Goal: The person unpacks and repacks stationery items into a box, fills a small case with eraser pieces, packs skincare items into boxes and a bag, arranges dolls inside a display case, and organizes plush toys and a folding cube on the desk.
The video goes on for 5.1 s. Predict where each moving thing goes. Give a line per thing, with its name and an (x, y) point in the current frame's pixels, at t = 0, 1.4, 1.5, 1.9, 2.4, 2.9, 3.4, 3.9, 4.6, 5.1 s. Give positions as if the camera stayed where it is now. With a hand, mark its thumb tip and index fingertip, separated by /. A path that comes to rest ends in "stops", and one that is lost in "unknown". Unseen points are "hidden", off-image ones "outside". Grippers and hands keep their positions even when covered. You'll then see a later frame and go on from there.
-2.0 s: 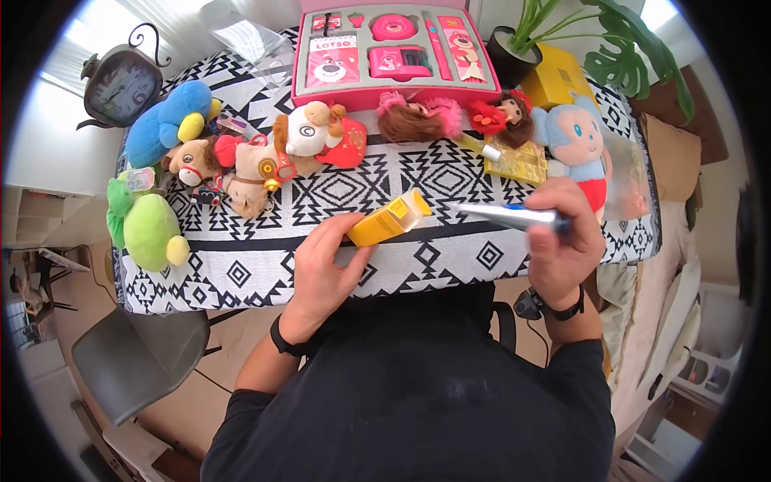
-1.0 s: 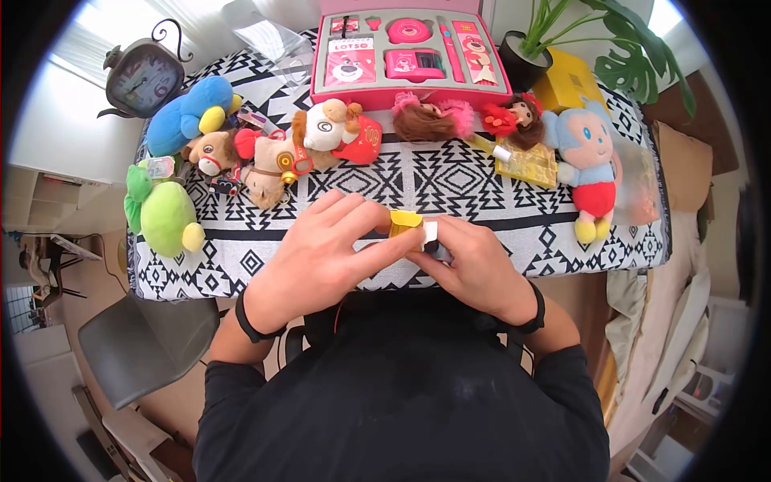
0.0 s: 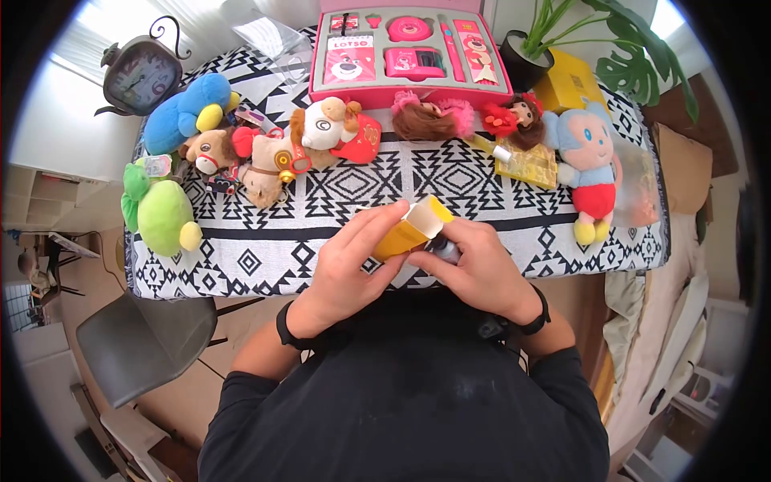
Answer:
narrow yellow hand cream carton: (406, 233) (407, 237) (405, 234) (389, 240) (382, 248) (389, 246) stops
silver hand cream tube: (443, 248) (480, 246) (470, 249) (462, 248) (481, 247) (477, 238) (461, 230) (452, 231) (480, 214) (457, 238)
left hand: (402, 253)/(404, 203) (388, 246)/(398, 229) (387, 244)/(394, 224) (414, 265)/(392, 215) (407, 263)/(389, 224) (407, 252)/(398, 223) (414, 255)/(404, 223) (421, 252)/(399, 216) (412, 249)/(395, 215) (410, 252)/(402, 221)
right hand: (415, 258)/(419, 231) (435, 238)/(437, 225) (431, 243)/(433, 232) (418, 250)/(424, 240) (439, 241)/(439, 239) (485, 207)/(479, 214) (465, 204)/(463, 209) (451, 222)/(460, 215) (477, 229)/(471, 187) (458, 253)/(466, 228)

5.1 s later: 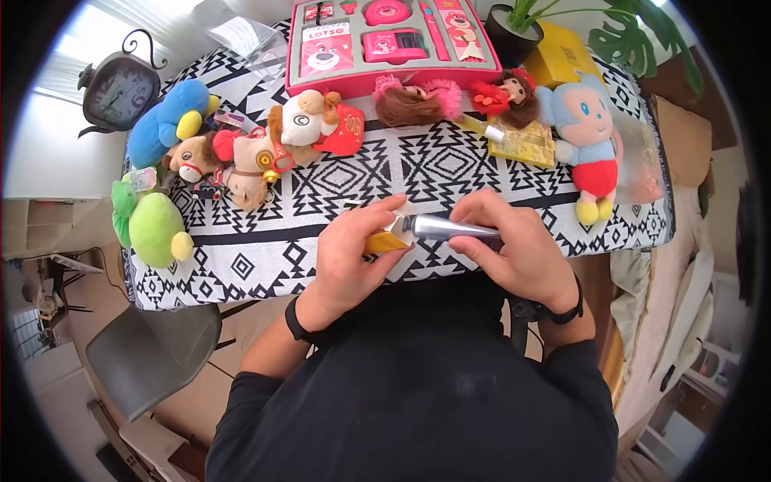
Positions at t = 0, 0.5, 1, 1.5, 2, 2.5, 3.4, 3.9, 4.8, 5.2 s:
narrow yellow hand cream carton: (384, 240) (388, 245) (382, 240) (379, 236) (373, 233) (390, 245) (400, 245) (398, 227) (382, 228) (384, 227)
silver hand cream tube: (449, 229) (427, 238) (399, 233) (392, 230) (389, 223) (381, 247) hidden hidden hidden hidden
left hand: (402, 245)/(390, 214) (415, 252)/(399, 221) (406, 244)/(384, 216) (407, 240)/(379, 212) (407, 240)/(373, 206) (407, 281)/(371, 212) (404, 272)/(390, 227) (390, 243)/(386, 230) (399, 244)/(378, 211) (397, 246)/(373, 206)
right hand: (451, 245)/(458, 217) (408, 253)/(421, 226) (411, 234)/(426, 234) (406, 237)/(411, 224) (399, 256)/(396, 228) (394, 267)/(391, 217) (400, 251)/(397, 215) (402, 244)/(397, 208) (392, 240)/(377, 222) (390, 240)/(377, 222)

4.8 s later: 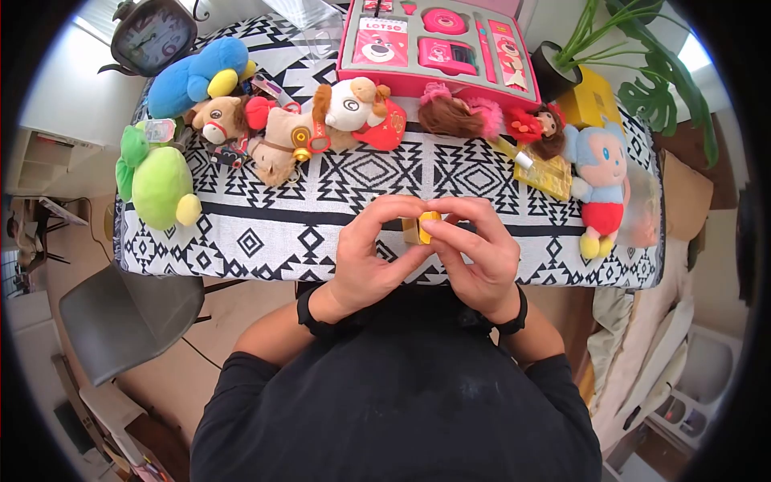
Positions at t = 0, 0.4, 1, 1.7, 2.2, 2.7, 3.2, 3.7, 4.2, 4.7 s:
narrow yellow hand cream carton: (420, 228) (420, 227) (420, 228) (422, 232) (420, 233) (419, 237) (417, 236) (421, 238) (424, 236) (404, 241)
left hand: (430, 246)/(420, 210) (424, 248)/(413, 205) (424, 246)/(417, 207) (434, 242)/(422, 211) (439, 247)/(423, 218) (441, 248)/(421, 222) (440, 245)/(417, 224) (437, 249)/(415, 226) (433, 243)/(413, 218) (417, 255)/(402, 223)
right hand: (427, 241)/(423, 221) (425, 241)/(423, 221) (432, 235)/(429, 218) (442, 233)/(445, 212) (441, 238)/(443, 221) (442, 238)/(441, 225) (437, 242)/(434, 227) (435, 252)/(428, 240) (443, 258)/(432, 235) (493, 272)/(517, 249)

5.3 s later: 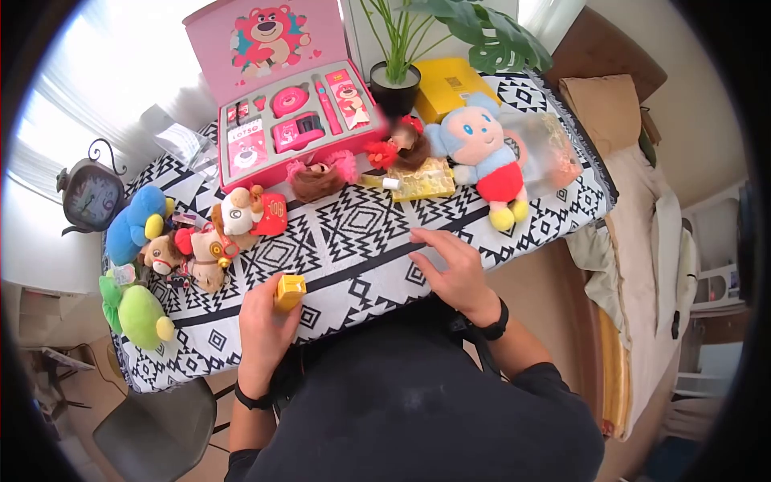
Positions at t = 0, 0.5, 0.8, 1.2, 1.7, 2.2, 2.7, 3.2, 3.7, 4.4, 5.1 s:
narrow yellow hand cream carton: (289, 292) (282, 276) (277, 277) (281, 275) (274, 275) stops
small yellow perfume bottle with white cap: (378, 182) (378, 182) (369, 183) (373, 219) (377, 267) (415, 232) (407, 237) (391, 255) (360, 270) (371, 265) (364, 278)
yellow patterned perfume box: (422, 180) (422, 180) (422, 180) (413, 181) (365, 269) (371, 270) (372, 270) (351, 265) (350, 271) (369, 267) (364, 277)
left hand: (296, 305)/(280, 276) (274, 298)/(266, 271) (273, 302)/(259, 275) (285, 298)/(270, 268) (331, 309)/(315, 269) (374, 299)/(366, 248) (376, 299)/(368, 240) (344, 300)/(321, 241) (342, 305)/(318, 246) (369, 309)/(362, 257) (354, 309)/(351, 260)
right hand: (415, 255)/(416, 228) (398, 200)/(401, 178) (383, 196)/(386, 180) (425, 185)/(426, 169) (393, 264)/(393, 248) (423, 234)/(421, 229) (422, 236)/(411, 237) (403, 253)/(404, 242) (380, 275)/(372, 260) (410, 241)/(405, 231) (383, 271)/(378, 240)

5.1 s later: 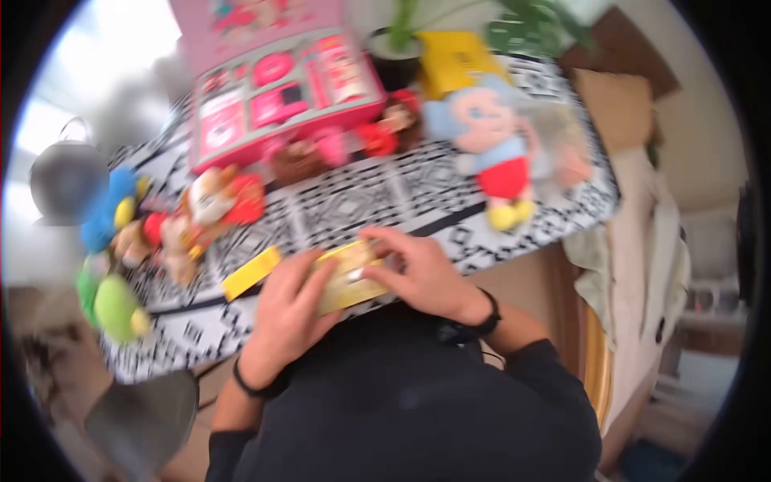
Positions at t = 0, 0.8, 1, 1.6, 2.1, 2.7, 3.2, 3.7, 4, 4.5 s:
small yellow perfume bottle with white cap: (347, 280) (339, 275) (339, 275) (335, 281) (315, 332) (179, 402) (301, 327) (377, 275) (381, 267) (388, 254)
yellow patterned perfume box: (347, 276) (333, 276) (334, 276) (340, 278) (326, 324) (227, 394) (367, 297) (378, 270) (386, 271) (392, 254)
light blue plush doll with red shorts: (492, 147) (452, 155) (475, 165) (459, 162) stops
translucent gift bag with pink handles: (557, 147) (557, 147) (554, 145) (582, 140) (496, 207) (316, 287) (354, 292) (354, 279) (351, 286) (356, 257)
left hand: (335, 310)/(333, 260) (330, 306)/(328, 259) (330, 306)/(328, 260) (328, 312)/(321, 266) (309, 364)/(308, 311) (218, 441)/(170, 342) (331, 352)/(302, 329) (348, 274)/(356, 253) (336, 279)/(348, 255) (350, 274)/(358, 238)
right hand: (369, 273)/(365, 236) (495, 166)/(497, 148) (503, 160)/(505, 147) (613, 130)/(612, 134) (575, 221)/(577, 211) (339, 255)/(344, 251) (330, 217)/(340, 229) (333, 191)/(335, 200) (437, 208)/(370, 137) (368, 304)/(378, 216)

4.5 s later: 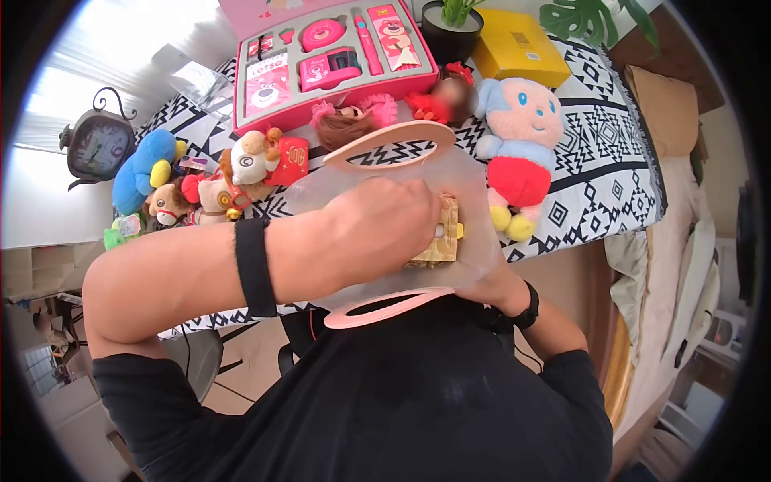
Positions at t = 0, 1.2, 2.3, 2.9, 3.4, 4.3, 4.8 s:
narrow yellow hand cream carton: hidden hidden (205, 277) (317, 236) (330, 227) (344, 218) (403, 242)
small yellow perfume bottle with white cap: (436, 230) hidden (411, 229) (411, 229) (411, 229) (411, 229) (481, 279)
yellow patterned perfume box: (437, 231) (441, 219) (407, 228) (407, 228) (407, 228) (407, 228) (476, 272)
translucent gift bag with pink handles: (404, 229) (433, 237) (387, 234) (399, 230) (402, 234) (391, 214) (471, 266)
left hand: (394, 248)/(406, 210) (380, 279)/(400, 253) (265, 288)/(218, 216) (299, 268)/(327, 208) (325, 237)/(321, 228) (370, 282)/(347, 188) (390, 313)/(384, 216)
right hand: (410, 280)/(429, 189) (415, 266)/(425, 190) (425, 247)/(414, 192) (411, 259)/(410, 181) (413, 277)/(422, 180) (412, 276)/(424, 187) (467, 314)/(512, 254)

